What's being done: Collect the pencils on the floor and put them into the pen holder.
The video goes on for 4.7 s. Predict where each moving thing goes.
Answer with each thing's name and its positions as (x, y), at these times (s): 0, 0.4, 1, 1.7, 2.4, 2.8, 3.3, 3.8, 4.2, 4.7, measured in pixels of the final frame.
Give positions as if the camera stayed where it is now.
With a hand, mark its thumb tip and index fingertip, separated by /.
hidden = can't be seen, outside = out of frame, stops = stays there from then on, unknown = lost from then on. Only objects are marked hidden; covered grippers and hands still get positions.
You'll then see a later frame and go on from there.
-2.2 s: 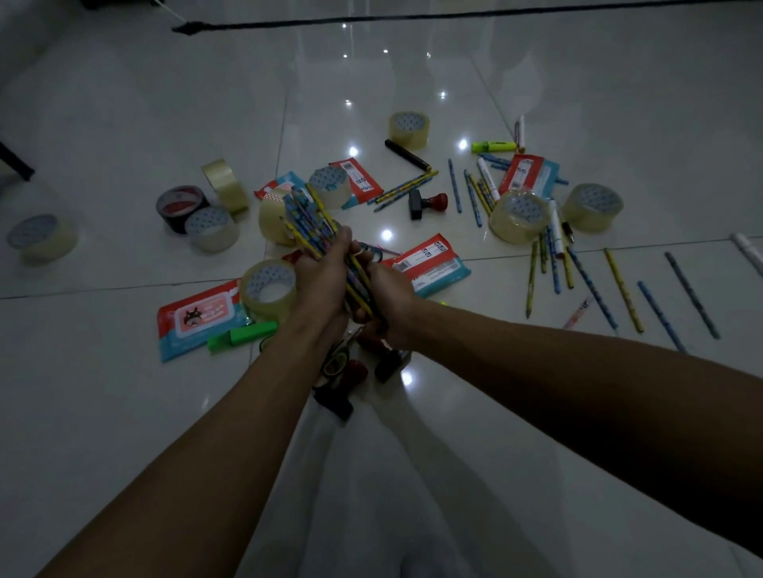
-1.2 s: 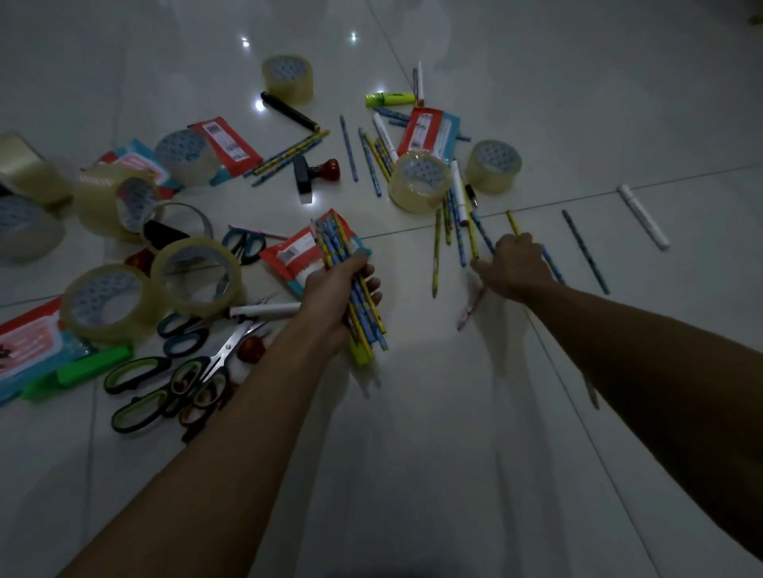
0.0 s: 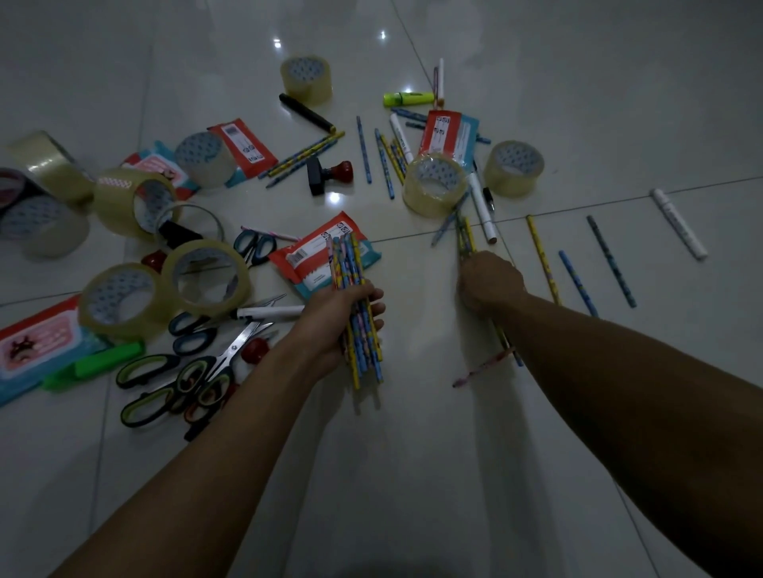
large bundle of colorful pencils: (354, 307) (362, 305) (368, 300) (319, 264) (355, 277) (348, 272) (334, 259) (346, 254) (352, 288) (422, 311)
pink pencil: (483, 368) (483, 368) (483, 368) (483, 368) (500, 558) (490, 417) (447, 333) (414, 302) (410, 294) (478, 333)
small bunch of blue and yellow pencils: (477, 268) (471, 290) (398, 313) (381, 302) hidden hidden hidden hidden hidden hidden
left hand: (374, 287)/(380, 292) (380, 286)/(386, 291) (384, 275)/(384, 276) (326, 245)/(324, 253) (367, 260)/(361, 266) (361, 259)/(354, 263) (330, 222)/(347, 242) (378, 235)/(375, 241) (381, 256)/(377, 268) (455, 275)/(457, 299)
right hand: (474, 271)/(475, 276) (452, 289)/(462, 283) (394, 313)/(389, 300) (392, 296)/(382, 314) (497, 527)/(481, 492) (474, 386)/(477, 395) (456, 287)/(426, 308) (423, 264)/(388, 283) (403, 267)/(396, 265) (465, 281)/(454, 293)

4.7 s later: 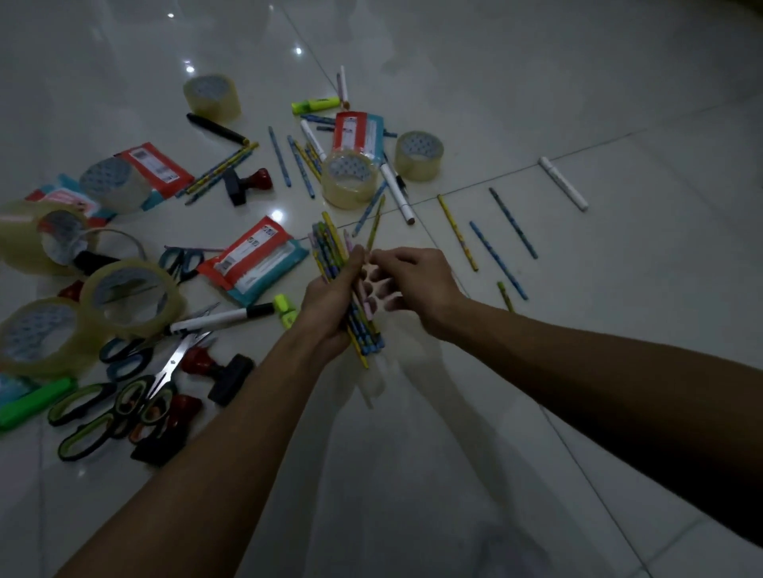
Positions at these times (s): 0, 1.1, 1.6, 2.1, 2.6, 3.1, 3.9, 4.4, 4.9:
large bundle of colorful pencils: (346, 288) (372, 246) (341, 225) (368, 215) (372, 232) (380, 252) (371, 278) (359, 298) (369, 298)
yellow patterned pencil: (458, 232) (458, 232) (451, 217) (502, 200) (512, 214) (461, 229) (437, 257) (425, 261) (420, 265)
blue patterned pencil: (498, 260) (484, 250) (470, 244) (473, 249) (477, 254) (480, 259) (456, 292) (442, 300) (424, 291)
dark blue-green pencil: (514, 223) (514, 223) (514, 223) (520, 223) (516, 228) (478, 247) (461, 298) (454, 310) (428, 284)
olive-yellow patterned pencil: (505, 297) (513, 227) (465, 221) (507, 203) (517, 214) (484, 235) (451, 258) (436, 266) (429, 263)
yellow patterned pencil: (376, 223) (376, 223) (376, 223) (384, 219) (383, 236) (391, 258) (408, 299) (423, 304) (422, 279)
blue patterned pencil: (368, 211) (368, 211) (368, 211) (374, 210) (374, 232) (383, 249) hidden hidden hidden
left hand: (368, 250)/(375, 273) (399, 231)/(393, 237) (361, 228)/(351, 229) (383, 228)/(360, 213) (383, 252)/(360, 239) (388, 276)/(365, 258) (383, 303)/(361, 294) (381, 291)/(387, 293) (392, 295)/(398, 287)
right hand: (378, 255)/(372, 268) (461, 235)/(493, 234) (463, 231)/(465, 237) (500, 218)/(516, 211) (508, 234)/(521, 234) (463, 242)/(475, 253) (430, 276)/(434, 284) (416, 269)/(428, 283) (392, 242)/(391, 257)

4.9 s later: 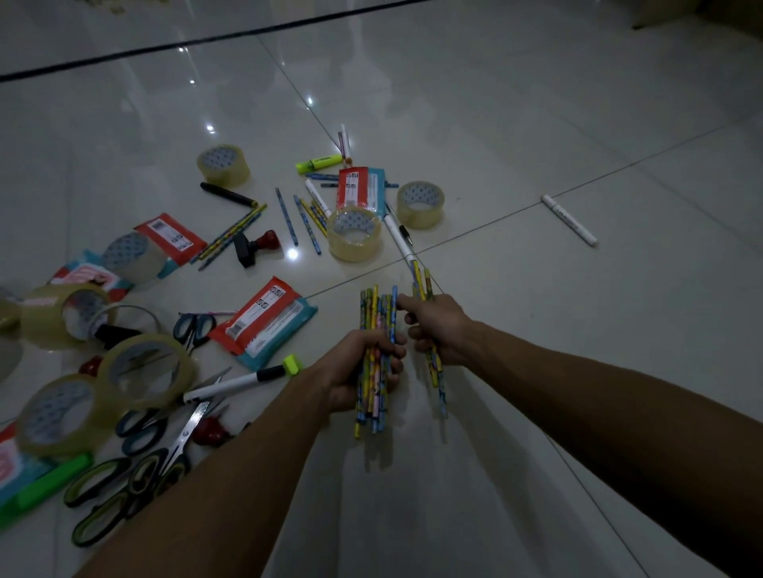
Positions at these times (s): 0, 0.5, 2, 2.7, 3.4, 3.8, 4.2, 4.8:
large bundle of colorful pencils: (376, 360) (370, 350) (328, 312) (187, 202) (171, 194) (169, 229) (173, 242) (141, 246)
yellow patterned pencil: (427, 319) (406, 318) hidden hidden hidden hidden hidden hidden
blue patterned pencil: (433, 346) (418, 340) hidden hidden hidden hidden hidden hidden
dark blue-green pencil: (435, 340) (418, 336) hidden hidden hidden hidden hidden hidden
olive-yellow patterned pencil: (430, 331) (416, 322) hidden hidden hidden hidden hidden hidden
yellow patterned pencil: (429, 334) (412, 328) hidden hidden hidden hidden hidden hidden
left hand: (398, 355)/(405, 346) (396, 322)/(397, 332) (338, 283)/(358, 290) (193, 178)/(189, 184) (191, 166)/(187, 179) (182, 201)/(183, 211) (185, 211)/(189, 222) (149, 219)/(156, 224)
right hand: (396, 298)/(397, 311) (390, 290)/(389, 305) (339, 297)/(341, 305) (227, 141)/(223, 167) (248, 171)/(210, 193) (301, 209)/(305, 208) (282, 220)/(311, 201) (297, 220)/(301, 215)

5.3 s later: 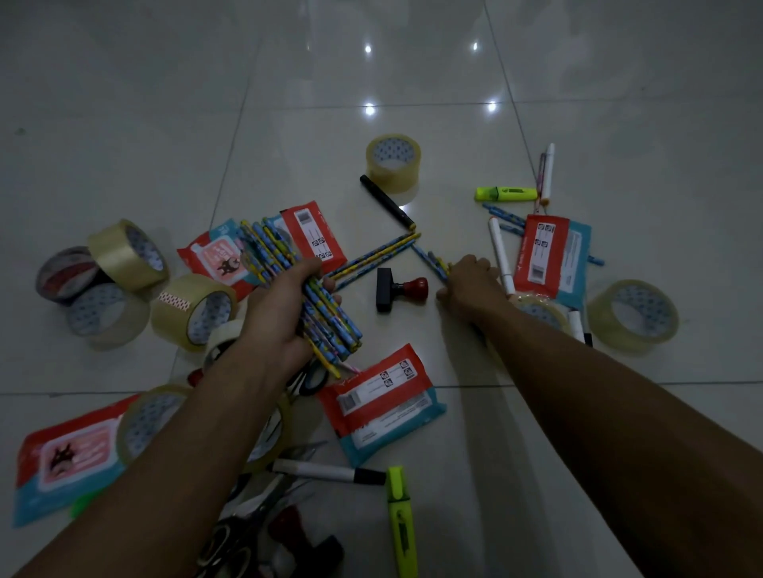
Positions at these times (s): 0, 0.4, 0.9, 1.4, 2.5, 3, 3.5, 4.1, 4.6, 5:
large bundle of colorful pencils: (300, 296) (309, 287) (328, 292) (309, 294) (307, 292) (324, 300) (326, 302) (326, 299) (312, 293) (301, 299)
handful of blue and yellow pencils: (453, 280) (453, 285) (463, 277) (419, 263) (357, 270) (366, 268) (373, 264) (374, 242) (352, 264) hidden
left hand: (326, 260)/(328, 270) (340, 257)/(334, 258) (359, 268)/(352, 265) (339, 261)/(334, 262) (322, 253)/(341, 264) (352, 287)/(357, 276) (355, 279)/(360, 273) (350, 274)/(354, 270) (342, 268)/(344, 266) (327, 271)/(330, 274)
right hand: (437, 290)/(464, 268) (447, 289)/(457, 275) (460, 285)/(465, 278) (410, 247)/(403, 250) (313, 258)/(324, 263) (322, 245)/(326, 252) (323, 236)/(348, 255) (341, 243)/(348, 254) (343, 251)/(335, 280) (316, 294)/(320, 274)

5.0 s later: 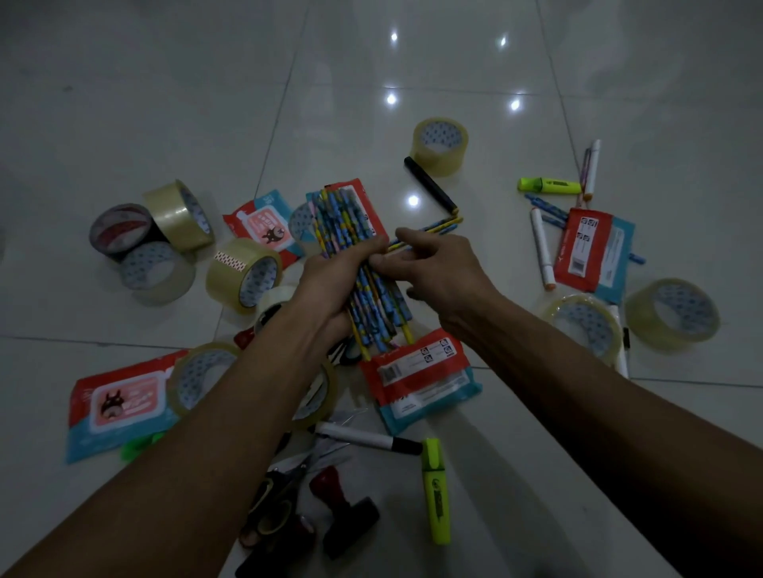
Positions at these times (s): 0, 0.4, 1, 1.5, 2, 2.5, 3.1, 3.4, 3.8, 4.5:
large bundle of colorful pencils: (358, 268) (316, 261) (320, 262) (344, 262) (397, 262) (423, 268) (413, 269) (432, 270) stops
three yellow and blue pencils: (426, 234) (408, 242) (416, 271) (430, 265) (440, 249) (437, 260) hidden hidden hidden hidden
small bunch of blue and pink pencils: (550, 210) (550, 210) (550, 210) (550, 210) (550, 210) (550, 210) (550, 210) (550, 210) (573, 224) (549, 251)
red and teal wipes pack: (595, 254) (595, 254) (595, 254) (595, 254) (595, 254) (595, 254) (590, 249) (530, 255) (507, 266) (507, 266)
left hand: (388, 241)/(386, 247) (341, 226)/(344, 237) (349, 225)/(345, 232) (376, 232)/(371, 237) (438, 228)/(429, 233) (456, 275)/(451, 255) (448, 268)/(442, 259) (467, 271)/(459, 261) (470, 266)/(456, 257) (471, 270)/(461, 261)
right hand: (380, 262)/(389, 241) (417, 244)/(410, 226) (426, 266)/(423, 256) (437, 263)/(432, 262) (432, 230)/(425, 237) (429, 228)/(447, 233) (562, 265)/(625, 228) (517, 270)/(563, 213) (568, 239)/(574, 214) (544, 231)/(561, 249)

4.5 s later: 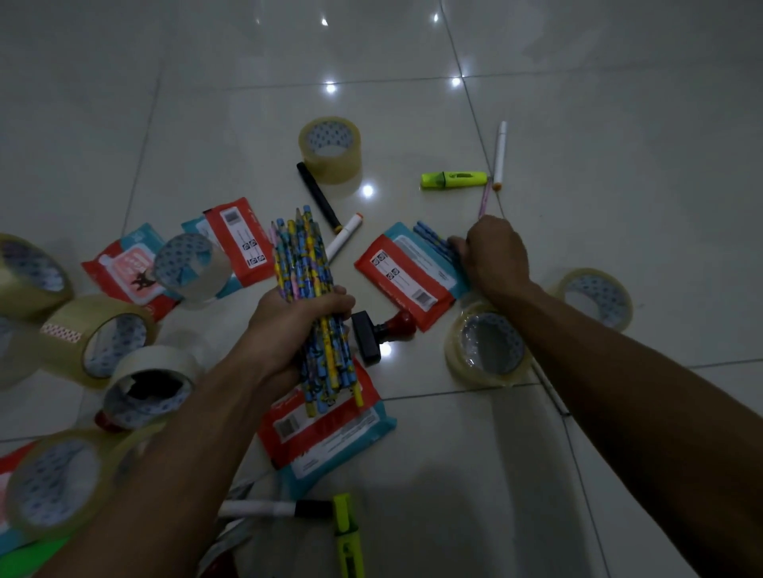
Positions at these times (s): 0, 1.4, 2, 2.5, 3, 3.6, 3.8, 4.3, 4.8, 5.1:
large bundle of colorful pencils: (314, 307) (282, 318) (256, 321) (241, 321) (177, 334) (58, 387) (40, 401) outside outside outside
small bunch of blue and pink pencils: (459, 254) (466, 264) (471, 258) (449, 220) (244, 231) (68, 340) (49, 362) hidden hidden hidden
left hand: (353, 301)/(345, 290) (322, 306)/(318, 297) (303, 309)/(297, 296) (286, 307)/(281, 298) (215, 300)/(225, 294) (74, 313)/(130, 313) (88, 337)/(123, 339) (46, 333)/(74, 331) outside outside
right hand: (450, 234)/(469, 251) (468, 280)/(480, 267) (481, 277)/(492, 263) (455, 238)/(468, 225) (233, 260)/(235, 263) (42, 352)/(77, 361) (19, 376)/(71, 389) outside/(16, 420) outside outside

